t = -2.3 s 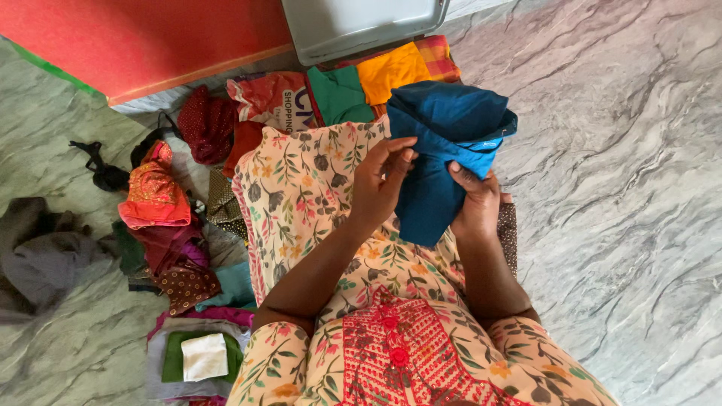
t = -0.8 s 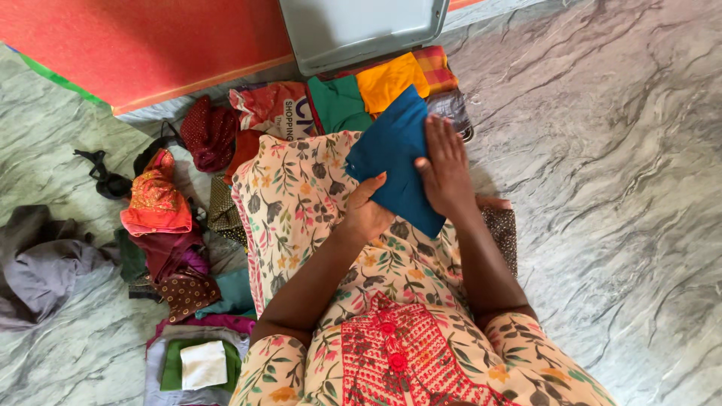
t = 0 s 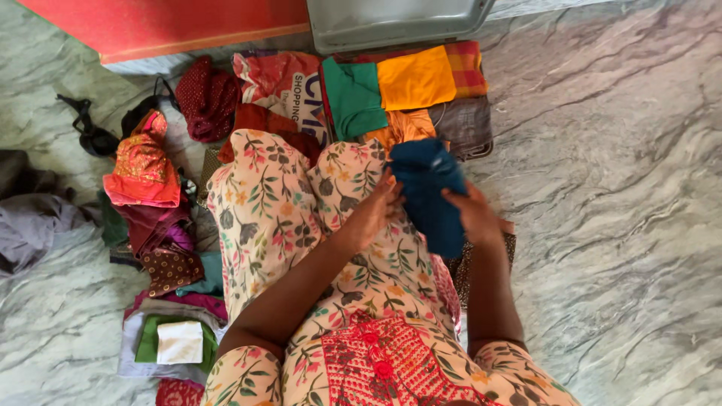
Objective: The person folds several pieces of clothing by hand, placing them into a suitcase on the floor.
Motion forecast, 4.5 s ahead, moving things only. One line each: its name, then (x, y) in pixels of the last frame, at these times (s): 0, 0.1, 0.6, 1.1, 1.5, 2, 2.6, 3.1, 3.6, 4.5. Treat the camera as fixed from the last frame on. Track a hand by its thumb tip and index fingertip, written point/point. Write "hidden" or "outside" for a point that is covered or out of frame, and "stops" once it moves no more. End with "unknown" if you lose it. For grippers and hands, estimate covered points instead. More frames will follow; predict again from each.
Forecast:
teal blue blouse: (430, 192) (452, 181) (463, 122) (398, 145) (400, 142) (401, 140) (402, 136) (403, 139) (404, 139) hidden
left hand: (384, 178)/(388, 175) (378, 170)/(382, 167) (359, 158)/(356, 152) (347, 164)/(347, 157) (349, 165)/(349, 158) (354, 161)/(355, 155) (359, 158)/(360, 154) (366, 150)/(364, 147) (363, 151)/(359, 147) (330, 151)/(332, 130)
right hand: (445, 189)/(441, 177) (467, 179)/(464, 169) (463, 125)/(461, 115) (394, 171)/(384, 152) (397, 169)/(386, 151) (392, 166)/(388, 146) (391, 169)/(389, 148) (384, 156)/(395, 129) (383, 152)/(393, 125) (341, 136)/(346, 107)

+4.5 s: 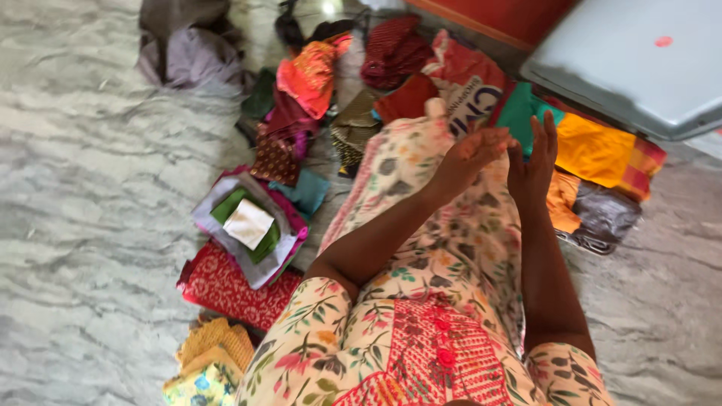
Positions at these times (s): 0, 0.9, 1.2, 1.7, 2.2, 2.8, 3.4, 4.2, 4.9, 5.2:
maroon blouse with gold border: (290, 116) (290, 116) (290, 116) (283, 105) (285, 90) (304, 85) (368, 91) (433, 176) (431, 177) (426, 166)
left hand: (497, 148)/(505, 132) (330, 126)/(318, 121) (281, 125)/(255, 119) (271, 113)/(265, 115) (279, 94)/(270, 89) (273, 48)/(267, 42) (327, 72)/(305, 66) (411, 132)/(410, 107) (428, 139)/(428, 126) (444, 165)/(446, 149)
right hand: (510, 142)/(531, 121) (359, 145)/(359, 124) (356, 139)/(359, 125) (354, 130)/(360, 119) (352, 127)/(361, 124) (347, 141)/(359, 103) (402, 133)/(415, 108) (484, 190)/(492, 175) (449, 178)/(462, 151) (454, 169)/(463, 149)

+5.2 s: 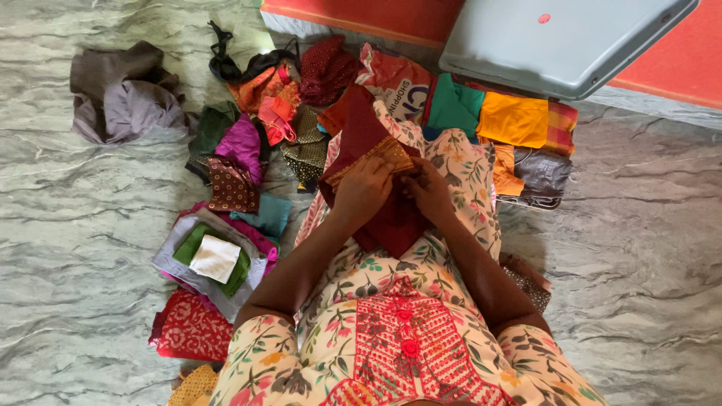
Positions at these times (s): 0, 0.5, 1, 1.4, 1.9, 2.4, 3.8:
maroon blouse with gold border: (378, 183) (378, 187) (379, 188) (378, 184) (379, 185) (338, 186) (290, 184)
left hand: (392, 178)/(391, 163) (393, 179)/(387, 157) (383, 156)/(380, 153) (381, 156)/(379, 148) (382, 157)/(379, 143) (344, 162)/(333, 148) (272, 168)/(253, 171)
right hand: (405, 180)/(409, 159) (409, 181)/(409, 160) (415, 181)/(420, 162) (408, 182)/(410, 167) (393, 151)/(391, 140) (346, 154)/(337, 152) (257, 160)/(250, 164)

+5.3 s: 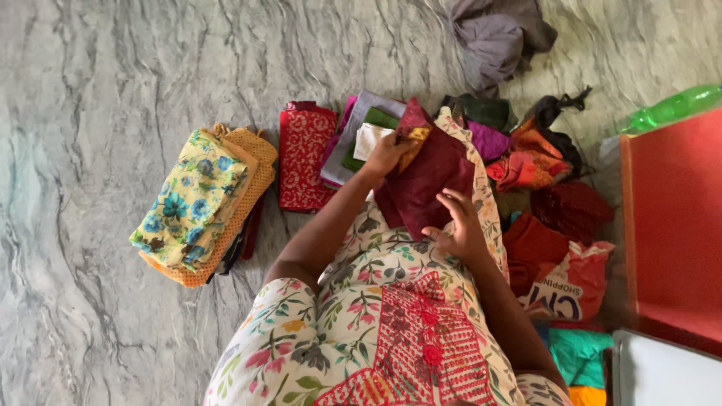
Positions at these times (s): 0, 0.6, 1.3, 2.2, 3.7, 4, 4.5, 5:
maroon blouse with gold border: (424, 171) (410, 159) (407, 154) (505, 189) (540, 360) outside (505, 384) (507, 381)
left hand: (415, 142)/(417, 135) (359, 84)/(354, 67) (351, 89)/(354, 82) (430, 109)/(429, 80) (475, 317)/(502, 320) (557, 331)/(580, 338) (461, 338)/(479, 346) (447, 340)/(467, 344)
right hand: (423, 231)/(439, 195) (407, 237)/(415, 209) (378, 229)/(393, 200) (561, 263)/(560, 247) outside outside outside outside

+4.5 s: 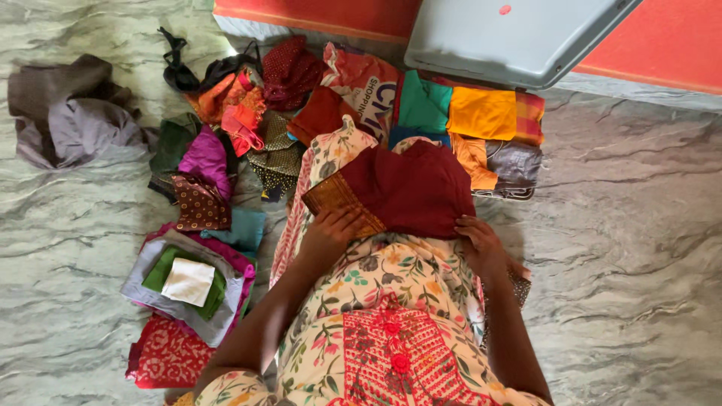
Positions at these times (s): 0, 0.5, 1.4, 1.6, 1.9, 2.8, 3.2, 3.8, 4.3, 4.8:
maroon blouse with gold border: (400, 189) (396, 190) (400, 189) (398, 189) (398, 188) (417, 187) (431, 192) (433, 194) (432, 191) (432, 186)
left hand: (353, 231)/(362, 214) (355, 245)/(361, 224) (364, 184)/(343, 171) (362, 184)/(343, 174) (358, 183)/(335, 169) (367, 174)/(365, 156) (374, 199)/(360, 149) (370, 184)/(369, 176) (364, 178)/(369, 176) (369, 187)/(366, 176)
right hand: (461, 237)/(456, 228) (433, 200)/(448, 168) (405, 205)/(417, 172) (404, 204)/(417, 171) (405, 203)/(417, 170) (359, 263)/(387, 192) (413, 232)/(411, 200) (425, 250)/(412, 223) (421, 248)/(410, 222) (440, 216)/(440, 202)

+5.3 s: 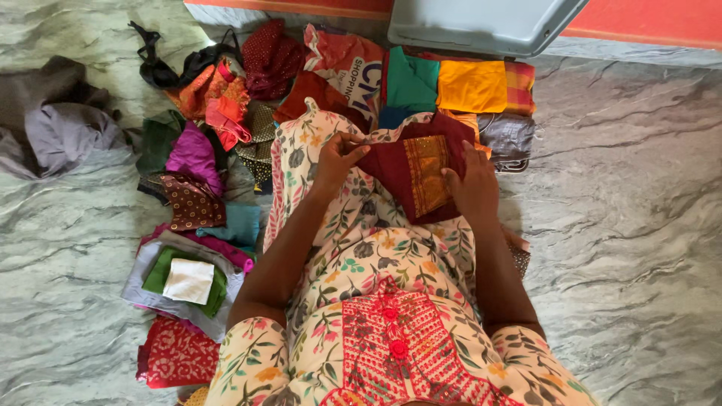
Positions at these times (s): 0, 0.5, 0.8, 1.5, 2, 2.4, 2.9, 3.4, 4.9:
maroon blouse with gold border: (420, 169) (427, 169) (432, 168) (446, 152) (435, 159) (430, 188) (421, 184) (424, 183) (427, 177)
left hand: (366, 147)/(360, 142) (364, 151)/(357, 142) (366, 156)/(362, 137) (356, 158)/(368, 149) (369, 140)/(427, 138) (410, 172)/(404, 140) (436, 184)/(449, 156) (395, 251)/(423, 206) (411, 191)/(404, 149)
right hand: (444, 171)/(465, 142) (383, 208)/(406, 167) (376, 199)/(400, 166) (454, 168)/(446, 156) (459, 223)/(431, 199) (439, 241)/(414, 220) (432, 238)/(412, 216) (440, 243)/(419, 222) (404, 210)/(422, 171)

